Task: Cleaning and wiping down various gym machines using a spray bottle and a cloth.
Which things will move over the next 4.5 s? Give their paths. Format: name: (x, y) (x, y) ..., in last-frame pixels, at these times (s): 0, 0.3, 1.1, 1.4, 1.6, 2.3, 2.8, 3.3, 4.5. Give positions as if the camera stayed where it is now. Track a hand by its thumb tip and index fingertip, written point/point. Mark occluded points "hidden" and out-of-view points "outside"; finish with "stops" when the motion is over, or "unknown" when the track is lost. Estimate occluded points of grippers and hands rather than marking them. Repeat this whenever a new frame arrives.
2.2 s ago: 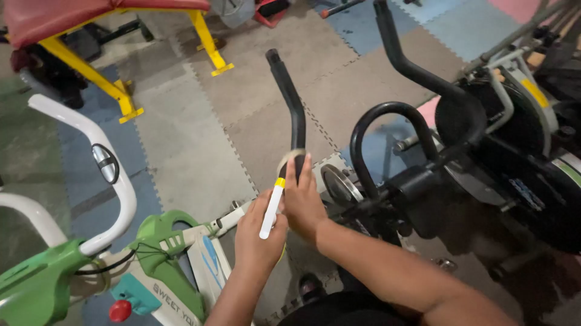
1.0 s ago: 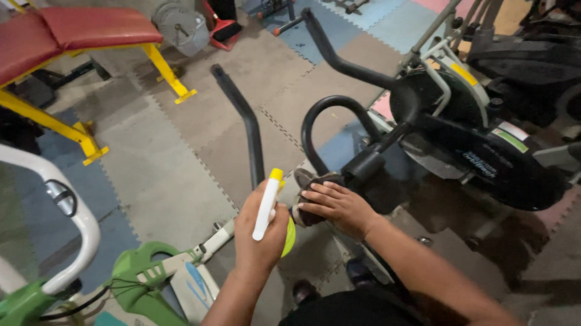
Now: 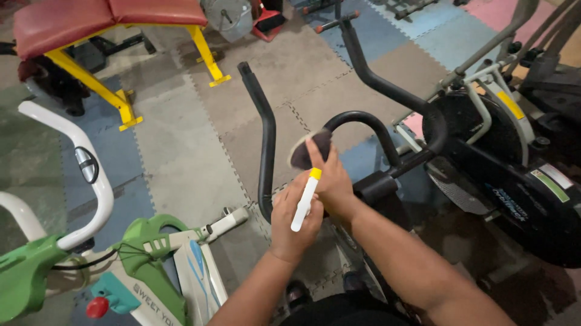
green spray bottle with white and yellow head: (305, 205) (301, 204) (294, 198) (296, 200) (295, 200) (295, 196) (376, 137) (456, 121) (452, 112)
dark brown and beige cloth: (310, 149) (324, 115) (314, 139) (315, 139) (319, 141) (376, 135) (531, 123) (468, 117) (454, 98)
left hand: (318, 194)/(313, 172) (316, 196)/(307, 173) (305, 192)/(296, 173) (305, 190)/(299, 167) (303, 192)/(295, 170) (304, 189)/(297, 168) (389, 126)/(382, 98) (471, 114)/(468, 81) (467, 108)/(459, 78)
right hand: (308, 177)/(310, 138) (311, 126)/(331, 105) (308, 178)/(298, 163) (306, 178)/(300, 162) (309, 141)/(309, 131) (369, 155)/(386, 138) (524, 131)/(527, 123) (462, 113)/(490, 107) (447, 112)/(465, 102)

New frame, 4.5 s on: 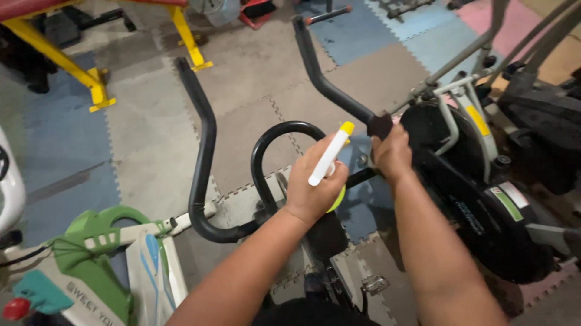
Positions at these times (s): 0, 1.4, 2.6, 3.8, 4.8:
green spray bottle with white and yellow head: (330, 165) (351, 187) (337, 143) (306, 168) (346, 175)
dark brown and beige cloth: (381, 127) (384, 176) (374, 129) (387, 121) (385, 134)
left hand: (344, 163)/(340, 131) (366, 171)/(362, 168) (345, 143)/(343, 112) (315, 165)/(310, 143) (357, 172)/(356, 145)
right hand: (373, 140)/(392, 131) (393, 152)/(380, 166) (369, 144)/(392, 120) (378, 128)/(400, 120) (380, 130)/(395, 128)

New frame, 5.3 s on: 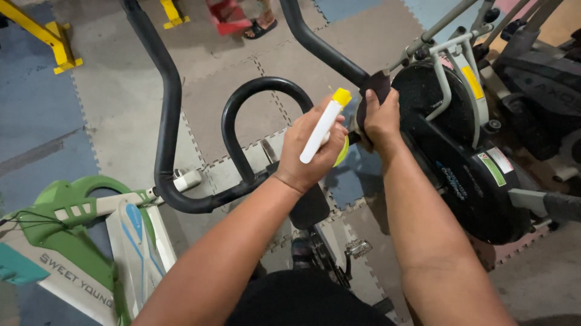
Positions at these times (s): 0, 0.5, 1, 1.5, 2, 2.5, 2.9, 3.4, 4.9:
green spray bottle with white and yellow head: (326, 133) (327, 134) (337, 142) (343, 141) (355, 139) (260, 142) (224, 167) (214, 178) (188, 186)
dark brown and beige cloth: (371, 100) (373, 98) (370, 83) (360, 73) (379, 113) (325, 121) (276, 80) (299, 107) (249, 158)
left hand: (337, 127)/(337, 95) (338, 131)/(333, 97) (346, 141)/(356, 107) (354, 142)/(360, 112) (367, 141)/(374, 115) (277, 132)/(260, 98) (239, 157)/(220, 127) (232, 172)/(221, 141) (205, 185)/(184, 160)
right hand: (370, 92)/(384, 92) (369, 101)/(389, 81) (363, 98)/(385, 74) (358, 85)/(371, 58) (381, 113)/(364, 117) (321, 124)/(340, 99) (270, 90)/(285, 60) (288, 104)/(307, 92) (220, 190)/(214, 169)

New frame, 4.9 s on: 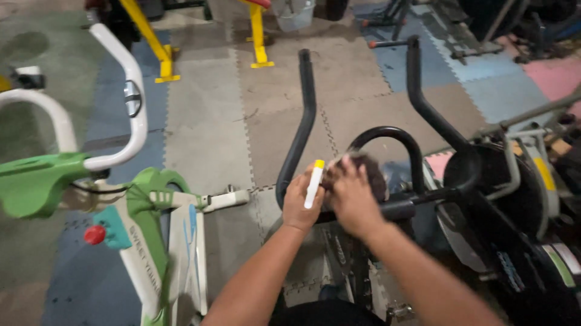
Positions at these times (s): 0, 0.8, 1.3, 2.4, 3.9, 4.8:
green spray bottle with white and yellow head: (313, 187) (318, 196) (322, 199) (322, 175) (205, 166) (274, 134)
dark brown and beige cloth: (360, 175) (381, 135) (362, 151) (382, 205) (268, 105) (309, 163)
left hand: (325, 188)/(315, 166) (326, 192)/(323, 169) (328, 199)/(327, 175) (328, 171)/(328, 143) (206, 171)/(216, 147) (280, 141)/(298, 128)
right hand: (331, 197)/(330, 179) (378, 126)/(391, 136) (337, 161)/(337, 152) (383, 196)/(386, 213) (261, 106)/(282, 82) (292, 160)/(319, 158)

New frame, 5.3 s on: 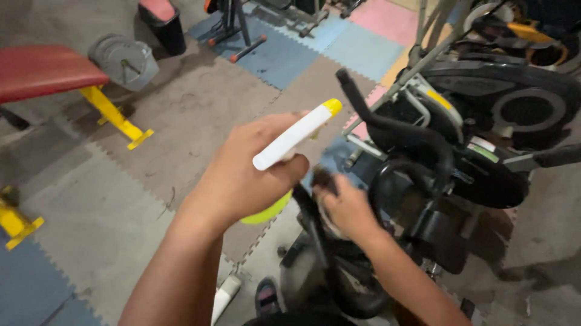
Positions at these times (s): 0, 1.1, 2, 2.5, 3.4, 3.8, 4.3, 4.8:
green spray bottle with white and yellow head: (287, 152) (409, 167) (374, 195) (312, 173) (224, 79) (240, 68) (264, 59) (276, 63)
dark brown and beige cloth: (325, 187) (423, 186) hidden hidden (308, 103) (329, 104) (342, 134) (313, 129)
left hand: (295, 166)/(310, 121) (388, 183)/(438, 156) (362, 211)/(401, 189) (299, 184)/(334, 169) (217, 87)/(240, 73) (233, 76)/(252, 64) (258, 60)/(277, 63) (268, 61)/(282, 72)
right hand: (320, 194)/(328, 183) (419, 201)/(439, 165) (394, 231)/(408, 205) (337, 217)/(352, 195) (311, 88)/(332, 97) (340, 91)/(344, 109) (353, 124)/(369, 144) (311, 118)/(337, 145)

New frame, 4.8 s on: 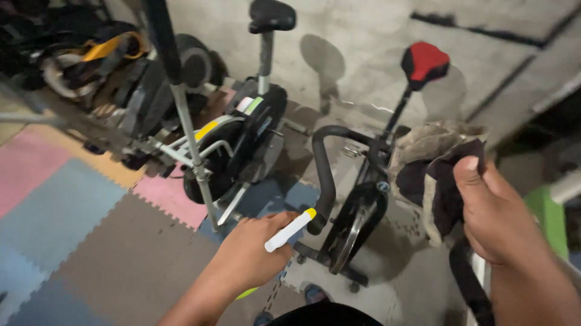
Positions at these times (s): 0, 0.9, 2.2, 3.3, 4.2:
green spray bottle with white and yellow head: (283, 237) (270, 233) (293, 209) (269, 209) (269, 223)
dark brown and beige cloth: (436, 174) (386, 227) (328, 215) (320, 130) (329, 164)
left hand: (282, 250)/(296, 228) (272, 236)/(282, 230) (293, 219)/(300, 191) (271, 220)/(272, 194) (272, 238)/(275, 204)
right hand: (472, 164)/(453, 152) (400, 217)/(390, 218) (321, 206)/(320, 200) (319, 132)/(347, 117) (329, 151)/(324, 161)

